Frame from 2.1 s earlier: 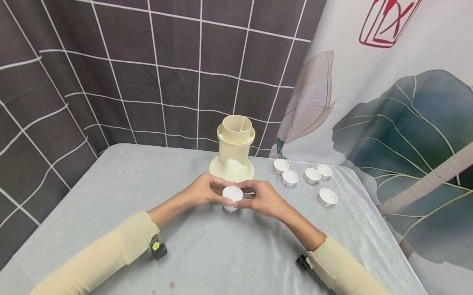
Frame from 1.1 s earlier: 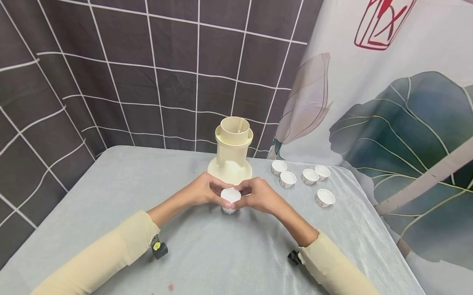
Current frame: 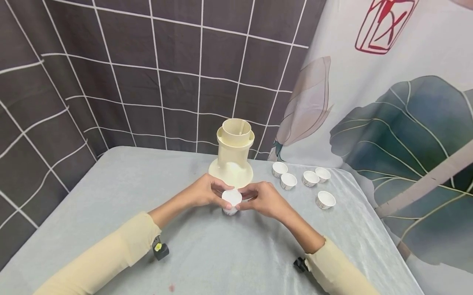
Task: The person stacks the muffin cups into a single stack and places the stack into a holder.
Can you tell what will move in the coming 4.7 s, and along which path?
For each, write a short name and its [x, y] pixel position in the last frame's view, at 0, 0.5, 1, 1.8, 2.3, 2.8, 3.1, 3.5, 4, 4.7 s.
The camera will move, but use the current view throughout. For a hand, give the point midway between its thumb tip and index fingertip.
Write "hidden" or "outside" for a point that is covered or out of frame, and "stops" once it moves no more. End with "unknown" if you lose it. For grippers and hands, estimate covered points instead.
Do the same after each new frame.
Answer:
right hand: [239, 202] [246, 202] [256, 197] [273, 192] [289, 189] [306, 188] [314, 189] [321, 193] [326, 198] [322, 198]

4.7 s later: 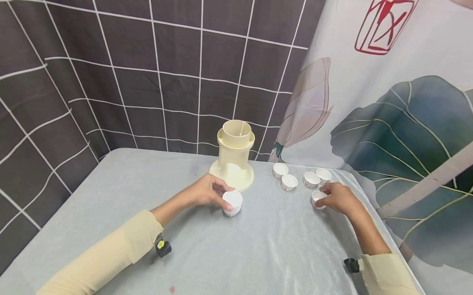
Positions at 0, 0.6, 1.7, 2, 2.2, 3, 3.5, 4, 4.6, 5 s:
white paper muffin cup: [319, 199] [310, 194] [292, 188] [282, 187] [275, 186] [262, 186] [251, 187] [238, 189] [234, 195] [233, 197]
right hand: [323, 199] [312, 194] [292, 188] [282, 187] [276, 187] [263, 187] [250, 186] [238, 189] [235, 195] [235, 198]

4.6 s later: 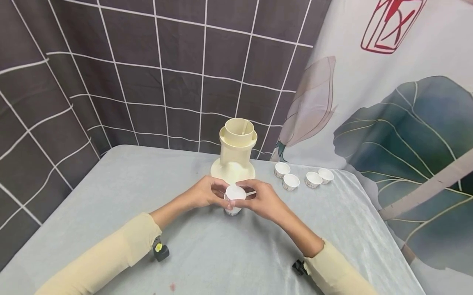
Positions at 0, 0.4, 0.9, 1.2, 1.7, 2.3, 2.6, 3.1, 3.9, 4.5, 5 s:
right hand: [236, 195] [237, 198] [238, 203] [239, 204] [239, 204] [237, 201] [237, 200] [245, 198] [261, 188] [271, 182] [279, 181]

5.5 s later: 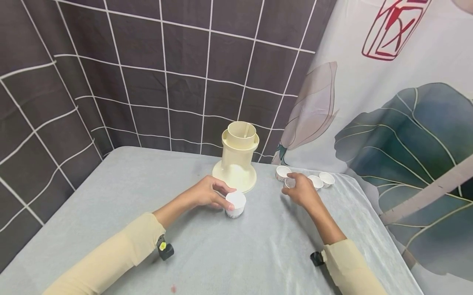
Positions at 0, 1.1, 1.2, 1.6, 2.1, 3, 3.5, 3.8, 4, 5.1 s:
white paper muffin cup: [290, 184] [290, 185] [290, 185] [281, 185] [270, 184] [247, 191] [242, 192] [239, 196] [239, 197] [237, 201]
right hand: [290, 182] [292, 184] [290, 184] [280, 185] [269, 184] [244, 190] [239, 192] [237, 196] [236, 198] [241, 203]

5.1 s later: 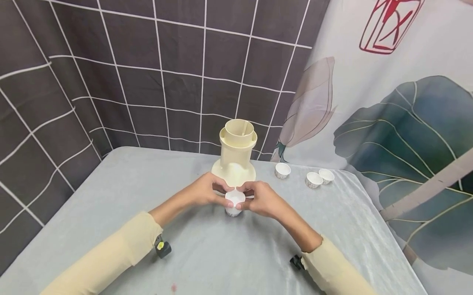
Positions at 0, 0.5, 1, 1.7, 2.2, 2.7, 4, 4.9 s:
right hand: [240, 202] [239, 202] [239, 201] [247, 198] [256, 185] [266, 175] [286, 168] [283, 170]

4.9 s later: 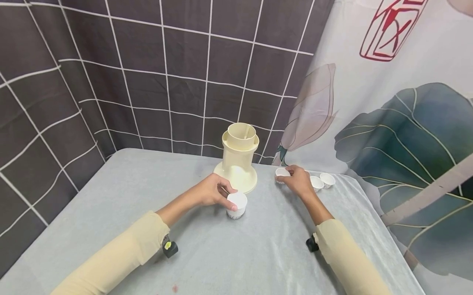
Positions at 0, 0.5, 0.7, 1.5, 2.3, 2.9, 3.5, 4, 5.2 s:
white paper muffin cup: [282, 175] [275, 176] [269, 178] [250, 185] [239, 196] [237, 200] stops
right hand: [285, 173] [277, 174] [271, 176] [249, 184] [241, 198] [241, 204] [242, 204] [241, 203] [282, 180]

